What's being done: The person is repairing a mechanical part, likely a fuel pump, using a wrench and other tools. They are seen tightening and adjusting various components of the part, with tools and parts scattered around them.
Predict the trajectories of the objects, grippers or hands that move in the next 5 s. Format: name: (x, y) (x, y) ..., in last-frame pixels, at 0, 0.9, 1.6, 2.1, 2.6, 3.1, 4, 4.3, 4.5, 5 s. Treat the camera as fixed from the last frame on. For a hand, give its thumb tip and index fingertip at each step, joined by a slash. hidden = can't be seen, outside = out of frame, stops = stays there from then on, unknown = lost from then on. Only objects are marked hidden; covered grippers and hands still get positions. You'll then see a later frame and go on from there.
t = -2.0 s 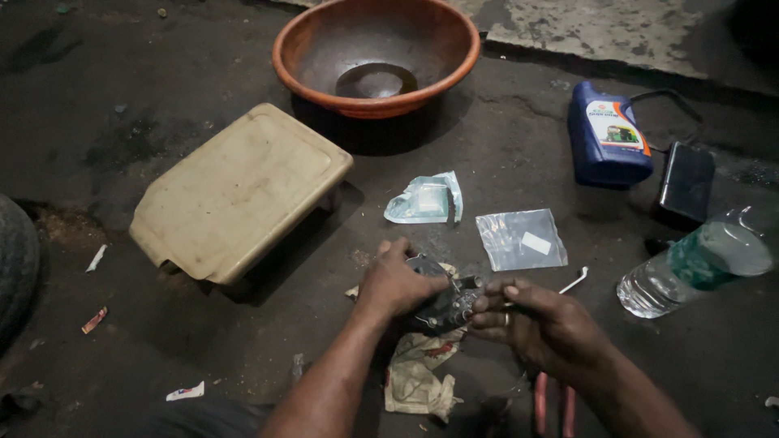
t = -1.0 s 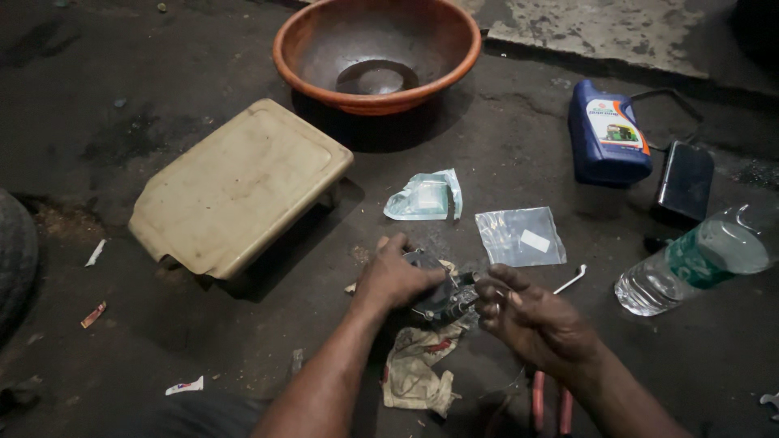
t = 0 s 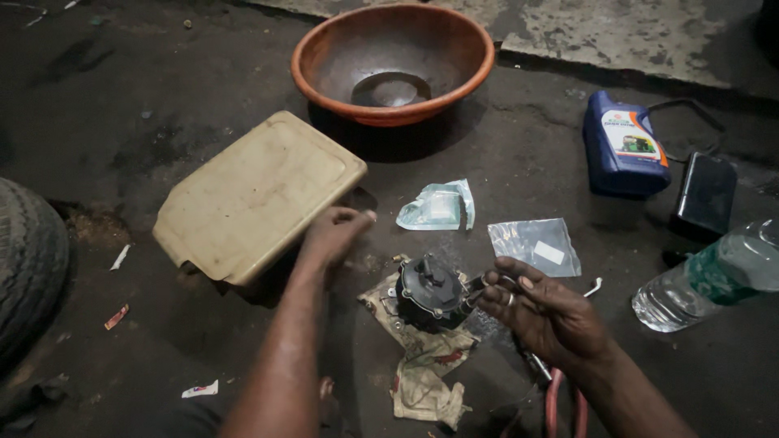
small dark Allen key: (477, 299) hidden hidden (487, 304) (487, 309) (488, 313) (486, 306) (481, 304) stops
left hand: (377, 215)/(362, 216) (433, 300)/(420, 256) (435, 303)/(419, 257) (436, 303)/(420, 259) (435, 304)/(420, 260) (439, 305)/(422, 260) (439, 302)/(420, 256) (435, 300)/(418, 258) (437, 306)/(420, 258) (436, 299)/(417, 256)
right hand: (527, 281)/(497, 262) (513, 301)/(493, 275) (503, 307)/(483, 283) (522, 295)/(495, 283) (523, 297)/(485, 284) (501, 272)/(474, 258) (513, 264)/(482, 267) (503, 298)/(490, 287) (492, 280)/(486, 264) (492, 295)/(479, 285)

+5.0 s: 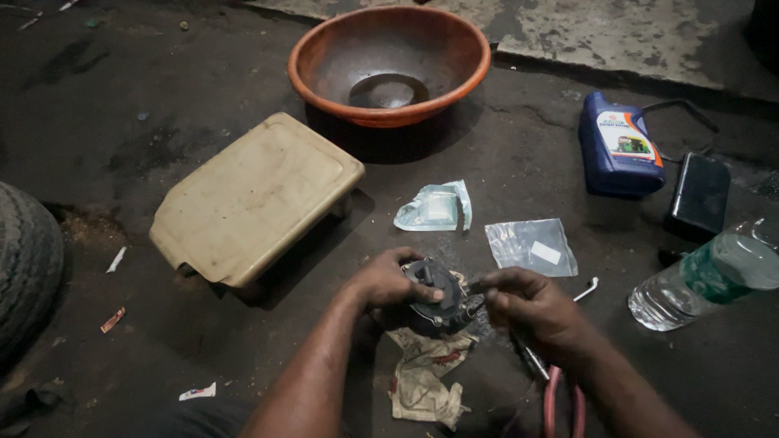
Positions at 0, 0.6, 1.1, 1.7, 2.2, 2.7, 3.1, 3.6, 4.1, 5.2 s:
round black metal pump: (436, 296) (434, 295) (436, 299) (437, 300) (436, 298) (434, 295) (435, 296) (440, 286) (470, 263) (513, 257)
left hand: (438, 300)/(419, 257) (438, 300)/(418, 258) (440, 305)/(422, 260) (441, 308)/(424, 259) (440, 303)/(425, 258) (439, 305)/(428, 258) (439, 303)/(426, 258) (442, 293)/(429, 246) (467, 275)/(454, 218) (379, 279)/(379, 269)
right hand: (495, 297)/(481, 286) (519, 298)/(490, 275) (515, 289)/(486, 273) (497, 278)/(485, 262) (498, 284)/(509, 313) (499, 280)/(501, 317) (495, 319)/(487, 304) (520, 290)/(507, 273) (526, 295)/(492, 258) (550, 267)/(510, 254)

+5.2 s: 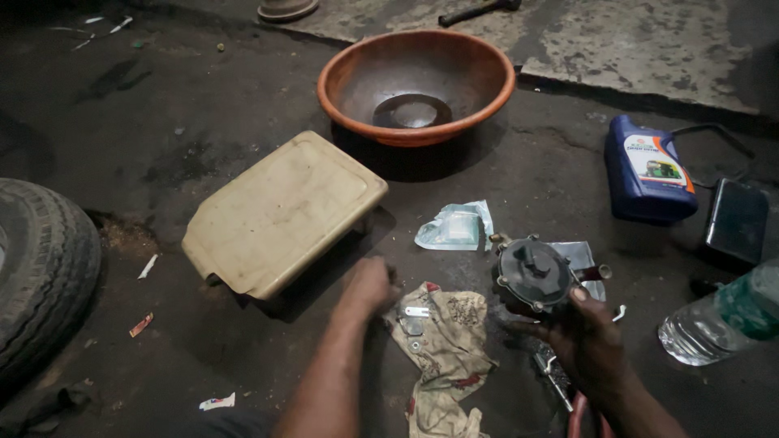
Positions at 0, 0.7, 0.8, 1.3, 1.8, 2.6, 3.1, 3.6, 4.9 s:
round black metal pump: (534, 277) (525, 277) (525, 278) (529, 278) (530, 274) (552, 258) (604, 246) (488, 299) (477, 300)
small forked silver clip: (416, 311) (430, 305) (431, 304) (439, 291) (430, 302) (432, 272) (433, 251) stops
left hand: (397, 293)/(397, 283) (417, 313)/(416, 295) (416, 311)/(413, 297) (425, 286)/(425, 289) (416, 295)/(420, 304) (424, 302)/(416, 306) (426, 259)/(418, 258) (395, 323)/(388, 313) (402, 291)/(397, 290)
right hand: (573, 289)/(531, 274) (565, 289)/(528, 276) (566, 290)/(528, 277) (570, 288)/(531, 275) (572, 286)/(533, 273) (588, 290)/(576, 260) (657, 262)/(614, 245) (521, 316)/(511, 279) (518, 291)/(519, 311)

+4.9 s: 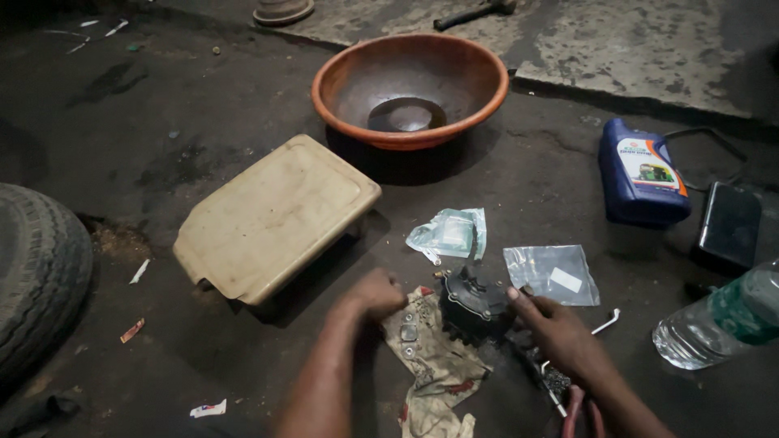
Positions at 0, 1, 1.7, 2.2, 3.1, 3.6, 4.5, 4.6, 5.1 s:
round black metal pump: (476, 304) (493, 302) stops
round metal washer: (409, 352) (504, 280) (470, 269) (460, 243) (460, 250) (470, 248) hidden hidden hidden
oval metal plate with holes: (409, 331) (536, 273) (542, 290) (570, 266) (567, 269) (566, 266) hidden hidden hidden
left hand: (401, 295)/(396, 294) (529, 300)/(517, 278) (459, 243)/(472, 239) (469, 264)/(467, 232) (467, 265)/(463, 236) (467, 249)/(471, 235) (413, 293)/(401, 282) (416, 311)/(404, 300) (421, 315)/(412, 302)
right hand: (516, 295)/(517, 315) (527, 281)/(516, 269) (557, 267)/(534, 275) (570, 270)/(574, 244) (563, 267)/(565, 253) (565, 270)/(559, 256) (494, 325)/(517, 272) (493, 330)/(503, 281) (513, 303)/(501, 297)

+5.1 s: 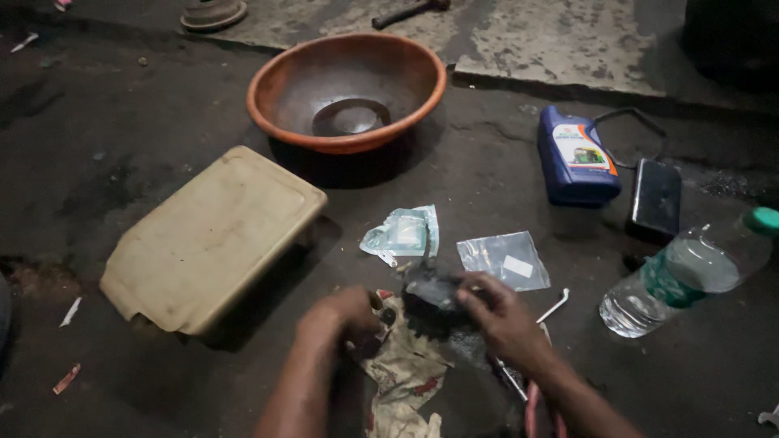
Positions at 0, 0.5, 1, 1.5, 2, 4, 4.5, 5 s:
round black metal pump: (436, 302) (441, 251) (339, 228) (347, 241) (341, 252) hidden hidden hidden
clear water bottle with green label: (676, 276) (676, 276) (676, 276) (732, 254) (662, 315) hidden hidden hidden
orange plastic basin: (347, 92) (347, 92) (347, 92) (347, 92) (347, 92) (374, 108) (435, 140) (434, 139)
left hand: (380, 321)/(372, 308) (448, 262)/(429, 243) (328, 222)/(358, 217) (340, 234)/(357, 237) (340, 235)/(349, 234) (353, 149)/(360, 155) (446, 191)/(456, 196) (440, 188)/(433, 199)
right hand: (465, 298)/(455, 293) (460, 304)/(460, 289) (664, 239)/(723, 231) (609, 276)/(671, 240) (511, 300)/(538, 253) unknown

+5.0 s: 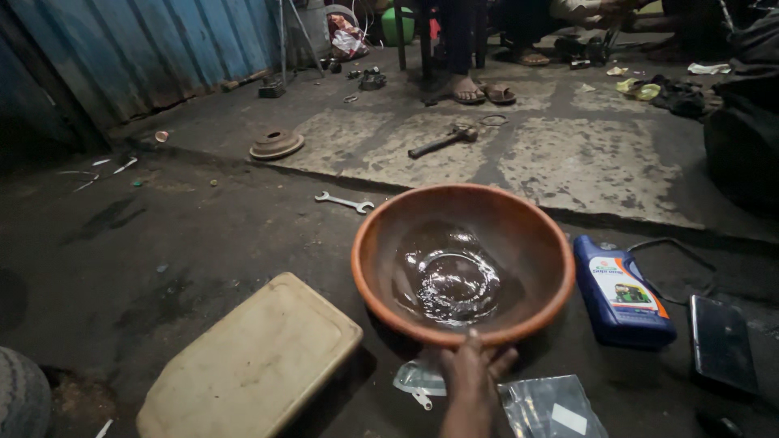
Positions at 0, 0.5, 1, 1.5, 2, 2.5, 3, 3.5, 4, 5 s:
round black metal pump: hidden outside outside outside outside outside (224, 353) (223, 370) (226, 370) (202, 387)
orange plastic basin: (463, 265) (458, 235) stops
left hand: (471, 328)/(463, 335) (421, 347)/(422, 350) outside outside outside/(425, 436) outside/(418, 403) (231, 352)/(173, 322) (233, 368)/(175, 323) (242, 346)/(165, 307) (331, 399)/(333, 375)
right hand: outside/(454, 423) outside outside outside outside outside outside outside outside outside

